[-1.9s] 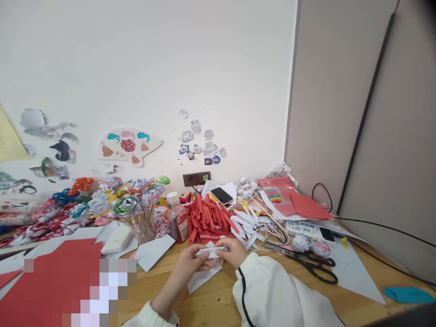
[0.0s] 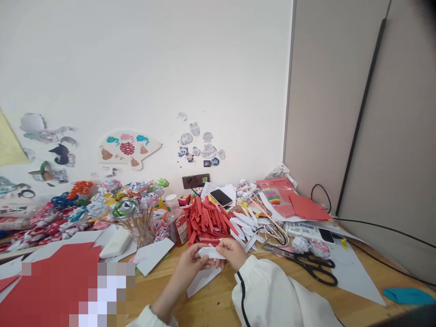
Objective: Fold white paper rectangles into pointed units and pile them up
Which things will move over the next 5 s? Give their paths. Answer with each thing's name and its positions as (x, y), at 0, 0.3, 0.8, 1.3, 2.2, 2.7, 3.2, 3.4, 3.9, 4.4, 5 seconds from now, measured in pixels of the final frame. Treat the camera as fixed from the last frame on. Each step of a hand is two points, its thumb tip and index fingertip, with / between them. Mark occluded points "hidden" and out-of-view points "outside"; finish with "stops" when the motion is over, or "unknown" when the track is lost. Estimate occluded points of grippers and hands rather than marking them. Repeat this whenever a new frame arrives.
left hand: (212, 255)/(211, 248) (212, 253)/(209, 252) (213, 255)/(209, 254) (208, 252)/(208, 251) (207, 252)/(207, 250) (209, 250)/(209, 252) (210, 252)/(210, 251) (210, 253)/(211, 247) (210, 251)/(211, 251) (208, 250)/(207, 253) (206, 248)/(204, 252)
right hand: (215, 245)/(218, 252) (215, 248)/(216, 251) (214, 252)/(214, 250) (218, 252)/(215, 248) (215, 254)/(212, 252) (217, 247)/(215, 250) (218, 247)/(216, 248) (219, 245)/(217, 246) (218, 247)/(217, 242) (219, 245)/(220, 243) (223, 241)/(218, 240)

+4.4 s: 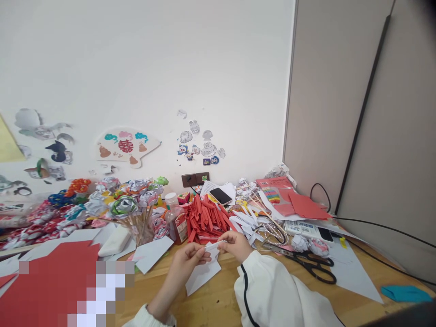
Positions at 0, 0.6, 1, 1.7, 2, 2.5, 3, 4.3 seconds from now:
narrow folded white paper unit: (213, 247) (213, 244) (213, 251) (211, 256) (212, 249) (213, 245) (217, 234) hidden
white paper rectangle: (202, 277) (202, 277) (202, 277) (202, 277) (202, 277) (202, 277) (202, 277) (207, 262)
left hand: (207, 249)/(206, 252) (206, 247)/(204, 251) (208, 250)/(207, 255) (209, 256)/(209, 267) (207, 250)/(202, 261) (205, 246)/(204, 257) (205, 248)/(204, 253) (215, 255)/(211, 261)
right hand: (218, 244)/(219, 242) (223, 240)/(217, 238) (218, 245)/(216, 243) (214, 256)/(212, 254) (219, 244)/(222, 248) (223, 241)/(224, 245) (231, 229)/(231, 235) (214, 248)/(214, 253)

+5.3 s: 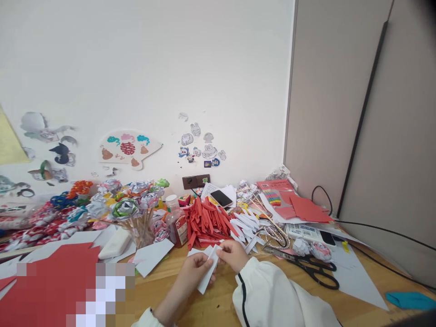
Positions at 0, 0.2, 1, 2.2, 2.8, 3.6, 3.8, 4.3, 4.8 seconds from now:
white paper rectangle: (209, 269) (209, 269) (215, 254) (220, 260) (217, 254) (210, 266) (209, 270) stops
left hand: (216, 257)/(213, 266) (215, 257)/(213, 268) (213, 255)/(209, 266) (219, 264)/(217, 267) (219, 259)/(221, 254) (212, 254)/(215, 255) (214, 254)/(215, 256) (213, 254)/(214, 261) (213, 255)/(216, 254)
right hand: (215, 251)/(218, 257) (217, 250)/(219, 255) (225, 236)/(224, 242) unknown

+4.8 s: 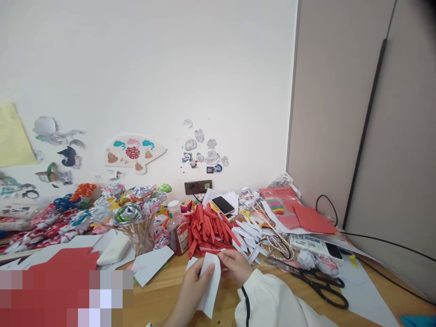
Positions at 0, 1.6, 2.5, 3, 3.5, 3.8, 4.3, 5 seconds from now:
white paper rectangle: (210, 284) (207, 286) (211, 290) (217, 290) (214, 294) stops
right hand: (220, 256)/(216, 262) (217, 269)/(212, 260) (215, 270)/(216, 273) stops

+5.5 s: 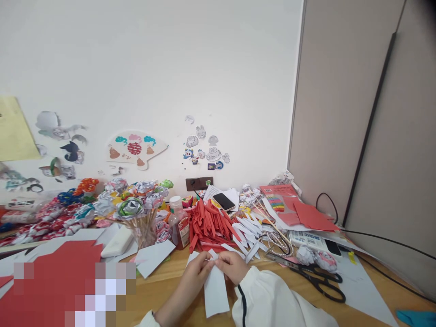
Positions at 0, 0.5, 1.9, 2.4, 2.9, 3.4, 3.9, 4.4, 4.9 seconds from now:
white paper rectangle: (216, 285) (217, 282) (211, 272) (211, 274) (209, 273) (210, 276) (211, 277) (209, 276) (209, 280)
right hand: (215, 260)/(221, 270) (217, 258)/(223, 269) (218, 253)/(215, 258) (215, 261)/(216, 259) (220, 251)/(216, 258) (216, 261)/(218, 259) (216, 257)/(218, 262) (214, 259)/(217, 263) (216, 263)/(216, 267)

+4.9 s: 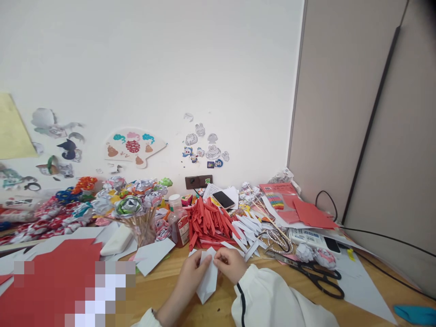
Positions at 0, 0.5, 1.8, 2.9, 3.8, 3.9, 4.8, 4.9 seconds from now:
white paper rectangle: (208, 277) (212, 274) (213, 281) (216, 284) (215, 272) (212, 262) (213, 257) (213, 258)
left hand: (212, 256)/(210, 263) (207, 247)/(211, 261) (215, 262)/(212, 273) (214, 266)/(214, 273) (211, 253)/(208, 263) (206, 248)/(204, 256) (207, 252)/(206, 252) (207, 252)/(207, 250)
right hand: (215, 261)/(215, 265) (218, 259)/(217, 262) (218, 264)/(219, 266) (218, 269)/(217, 270) (215, 256)/(215, 258) (216, 254)/(214, 254) (222, 249)/(217, 247) (222, 249)/(217, 247)

